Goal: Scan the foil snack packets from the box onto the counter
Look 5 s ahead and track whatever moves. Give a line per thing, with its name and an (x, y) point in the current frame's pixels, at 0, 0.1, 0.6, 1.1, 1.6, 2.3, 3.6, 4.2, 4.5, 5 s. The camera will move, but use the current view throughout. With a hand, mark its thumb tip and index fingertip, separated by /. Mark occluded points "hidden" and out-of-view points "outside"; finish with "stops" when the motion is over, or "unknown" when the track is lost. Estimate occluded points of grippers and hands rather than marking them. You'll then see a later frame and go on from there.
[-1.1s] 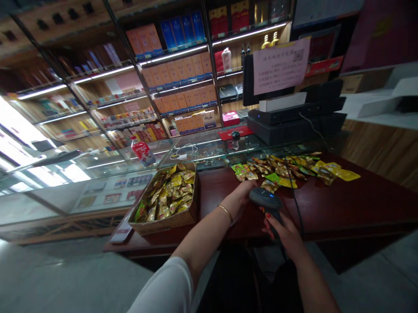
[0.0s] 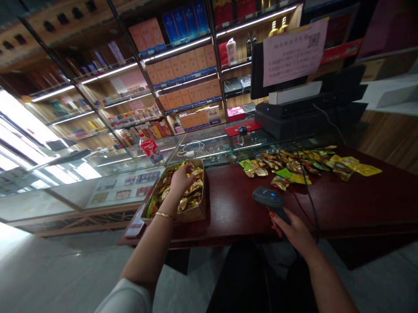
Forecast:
dark grey barcode scanner: (270, 200) (270, 202) (269, 202) (266, 206) (264, 207) (272, 201) (269, 203) stops
gold foil snack packet: hidden (197, 187) (202, 182) (227, 192) (226, 190) (274, 177) (280, 183) stops
gold foil snack packet: hidden hidden hidden hidden hidden hidden (196, 174) (226, 189) (225, 187) (235, 196)
left hand: (192, 179)/(193, 170) (197, 193)/(201, 184) (202, 173)/(203, 171) (223, 185)/(222, 181) (223, 185)/(222, 181) (273, 177)/(272, 174) (200, 182)/(197, 174) (228, 185)/(226, 184) (226, 185)/(224, 183) (238, 190)/(235, 190)
right hand: (271, 214)/(273, 222) (270, 214)/(274, 223) (269, 215)/(271, 220) (266, 220)/(265, 221) (266, 220)/(264, 220) (272, 213)/(273, 219) (269, 215)/(270, 221) (268, 218)/(271, 223) (268, 218)/(270, 224) (269, 215)/(270, 220)

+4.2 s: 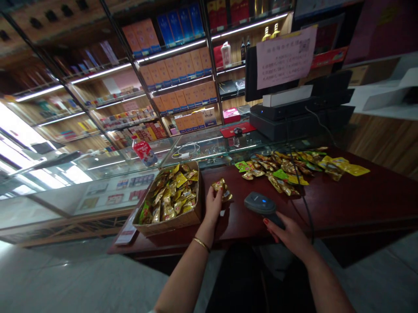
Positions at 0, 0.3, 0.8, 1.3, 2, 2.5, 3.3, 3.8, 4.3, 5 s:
gold foil snack packet: (222, 191) (221, 189) (231, 198) (265, 185) (269, 188) stops
small yellow snack packet: hidden hidden hidden hidden hidden (181, 169) (224, 194) (229, 193) (227, 192) (240, 192)
left hand: (224, 187)/(222, 186) (222, 187)/(220, 185) (234, 192)/(231, 192) (261, 181)/(261, 181) (180, 189)/(186, 175) (182, 172)/(184, 167) (220, 195)/(218, 191) (223, 201)/(226, 186) (220, 200)/(221, 187) (240, 198)/(241, 192)

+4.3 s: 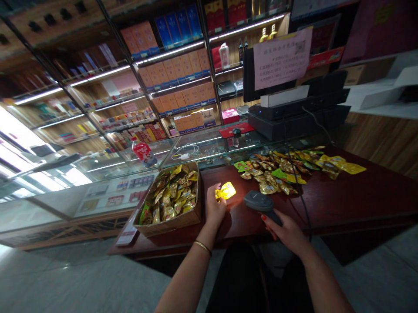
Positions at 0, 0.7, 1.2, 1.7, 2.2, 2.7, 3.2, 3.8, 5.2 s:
dark grey barcode scanner: (262, 204) (261, 202) (268, 200) (272, 200) (264, 202) stops
small yellow snack packet: (226, 191) (239, 191) hidden hidden hidden hidden hidden hidden hidden
gold and red foil snack packet: hidden hidden hidden hidden hidden (188, 185) (213, 180) (230, 192) (232, 188)
bunch of assorted foil snack packets: (289, 168) (289, 168) (289, 168) (299, 168) (296, 169) stops
left hand: (220, 200)/(220, 187) (240, 197)/(240, 192) unknown
right hand: (262, 216)/(262, 219) (262, 215)/(264, 219) (269, 212)/(269, 218) (271, 213)/(270, 217) (264, 215)/(264, 218) (264, 215)/(265, 220) (264, 214)/(265, 219) (264, 213)/(267, 221) (264, 213)/(261, 214)

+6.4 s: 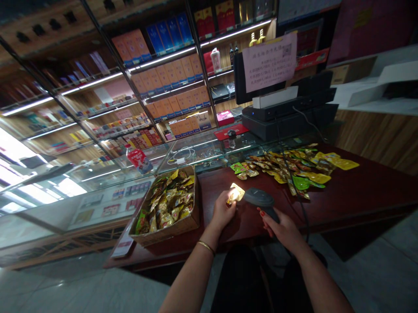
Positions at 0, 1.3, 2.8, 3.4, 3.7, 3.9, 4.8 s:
gold and red foil snack packet: hidden hidden (183, 193) (221, 190) (222, 193) stops
left hand: (233, 203)/(237, 190) (236, 200)/(236, 188) (178, 203)/(188, 192) (220, 190)/(216, 180) (219, 184)/(222, 186) (224, 189)/(224, 184) (220, 186)/(221, 178)

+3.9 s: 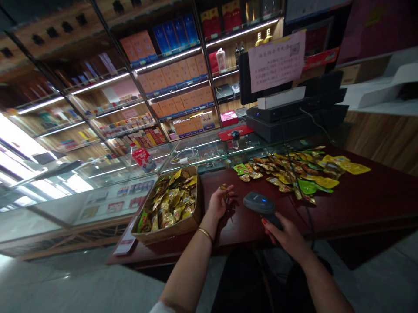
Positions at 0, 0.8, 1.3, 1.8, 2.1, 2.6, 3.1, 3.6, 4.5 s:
dark grey barcode scanner: (262, 206) (259, 210) (272, 202) (273, 203) (266, 203) (261, 206) (267, 204) (265, 205) (259, 207)
gold and red foil snack packet: (227, 193) (226, 194) (248, 188) hidden hidden hidden hidden hidden hidden
gold and brown foil snack packet: hidden hidden hidden hidden hidden (188, 172) (222, 197) (231, 201) (229, 198)
left hand: (226, 191)/(226, 186) (222, 187)/(224, 179) (258, 188)/(256, 189) unknown
right hand: (262, 219)/(266, 226) (261, 221)/(262, 227) (270, 216)/(272, 223) (271, 218)/(274, 226) (265, 217)/(267, 225) (263, 218)/(264, 225) (265, 216)/(268, 225) (264, 218)/(268, 226) (260, 219)/(264, 229)

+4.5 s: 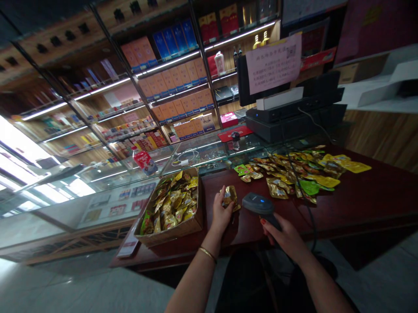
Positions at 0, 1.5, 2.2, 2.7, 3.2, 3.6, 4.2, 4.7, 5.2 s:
dark grey barcode scanner: (261, 207) (279, 202) (268, 202) (267, 203) (267, 203) (262, 212) (257, 216) (262, 208) (275, 206)
gold and brown foil snack packet: (231, 198) (275, 181) hidden hidden hidden hidden hidden hidden hidden
yellow foil snack packet: hidden hidden hidden (194, 181) (223, 177) (223, 192) (229, 195) (257, 191) (272, 185)
left hand: (233, 203)/(226, 185) (286, 185)/(280, 178) (197, 175)/(200, 172) (195, 185)/(190, 176) (216, 181)/(216, 179) (215, 185)/(217, 183) (222, 186)/(223, 184) (255, 193)/(252, 186) (265, 186)/(263, 181)
right hand: (262, 219)/(266, 229) (277, 214)/(278, 225) (269, 215)/(272, 226) (266, 214)/(266, 223) (267, 216)/(269, 225) (264, 226)/(262, 221) (259, 229)/(256, 222) (263, 221)/(260, 219) (272, 218)/(276, 229)

